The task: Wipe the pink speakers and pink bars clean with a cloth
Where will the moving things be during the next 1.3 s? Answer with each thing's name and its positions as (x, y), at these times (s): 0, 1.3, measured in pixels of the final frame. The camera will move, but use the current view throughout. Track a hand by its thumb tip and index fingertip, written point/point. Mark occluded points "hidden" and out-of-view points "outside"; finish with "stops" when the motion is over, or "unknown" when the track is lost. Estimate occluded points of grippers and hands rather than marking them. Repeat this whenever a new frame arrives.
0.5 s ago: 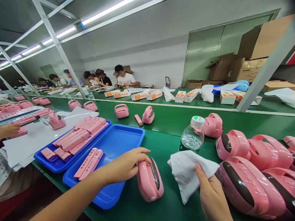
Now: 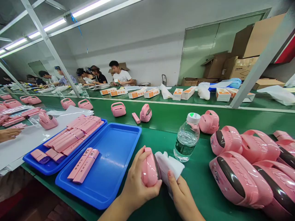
pink speaker with handle: (150, 168) (141, 193)
left hand: (157, 182)/(149, 154) (134, 194)/(140, 157)
right hand: (168, 170)/(159, 163) (163, 178)/(152, 176)

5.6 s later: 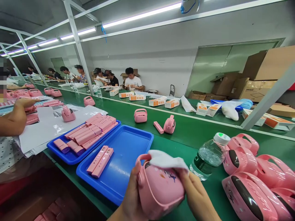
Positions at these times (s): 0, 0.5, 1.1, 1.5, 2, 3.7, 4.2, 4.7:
pink speaker with handle: (160, 187) (160, 170) (161, 176) (165, 167) (168, 151) (132, 109) (134, 114) (134, 114)
pink speaker with handle: (141, 116) (141, 116) (141, 116) (141, 116) (141, 116) (141, 116) (149, 118) (157, 176)
white cloth: (167, 160) (177, 157) (178, 196) (181, 149) (158, 163) hidden hidden hidden
left hand: (139, 157)/(158, 157) (141, 154)/(158, 159) (153, 184)/(145, 170) (146, 147)/(143, 165) (151, 145)/(151, 160) (131, 109)/(129, 108) (152, 114)/(150, 113) (158, 158)/(159, 165)
right hand: (176, 170)/(164, 166) (175, 165)/(169, 156) (175, 161)/(160, 160) (176, 162)/(171, 151) (164, 181)/(159, 165) unknown

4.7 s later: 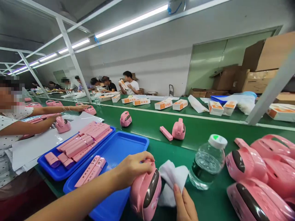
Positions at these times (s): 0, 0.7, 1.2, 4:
pink speaker with handle: (146, 192) (151, 202) (157, 220) outside
white cloth: hidden (165, 179) (169, 178) (216, 147)
clear water bottle with green label: (207, 163) (207, 163) (207, 163) (190, 142)
left hand: (148, 169)/(150, 177) (153, 212)/(150, 178) (150, 190)/(156, 178) outside/(143, 199)

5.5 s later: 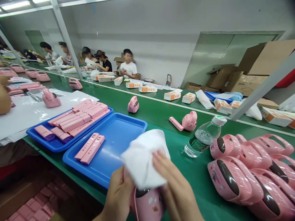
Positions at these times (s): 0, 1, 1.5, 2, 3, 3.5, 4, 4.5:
pink speaker with handle: hidden hidden (152, 193) (146, 197) (149, 202) (145, 204) (147, 203) (149, 202)
white cloth: (146, 158) (147, 183) (171, 155) (170, 164) (167, 181) (157, 181) (163, 184) (167, 183)
right hand: (158, 192)/(151, 165) (171, 204)/(163, 180) (182, 171)/(169, 178) unknown

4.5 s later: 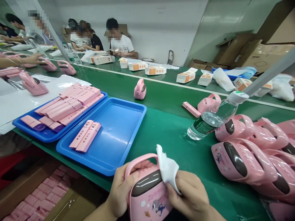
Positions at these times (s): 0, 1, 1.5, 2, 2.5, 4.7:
pink speaker with handle: (148, 190) (150, 193) (147, 195) (150, 194) (151, 195) (149, 202)
white cloth: (168, 169) (172, 174) (167, 179) (173, 177) (172, 178) (169, 175)
left hand: (141, 171)/(149, 162) (144, 174)/(152, 166) (145, 176)/(155, 166) (146, 176)/(154, 166) (147, 176)/(155, 166) (151, 163)/(160, 152)
right hand: (168, 180)/(176, 203) (171, 186)/(179, 214) (170, 190)/(176, 216) (173, 187)/(180, 214) (174, 188)/(181, 216) (171, 214)/(161, 189)

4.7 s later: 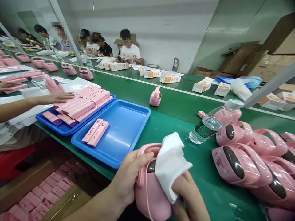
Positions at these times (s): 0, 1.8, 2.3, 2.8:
pink speaker with handle: (153, 184) (164, 173) (151, 177) (162, 159)
white cloth: (171, 163) (192, 164) (170, 155) (185, 164)
left hand: (155, 154)/(164, 146) (142, 131)/(153, 141) (133, 143)/(133, 160) (172, 136)/(164, 145)
right hand: (171, 192)/(163, 172) (162, 182)/(166, 158) (179, 177)/(161, 162) (184, 158)/(174, 152)

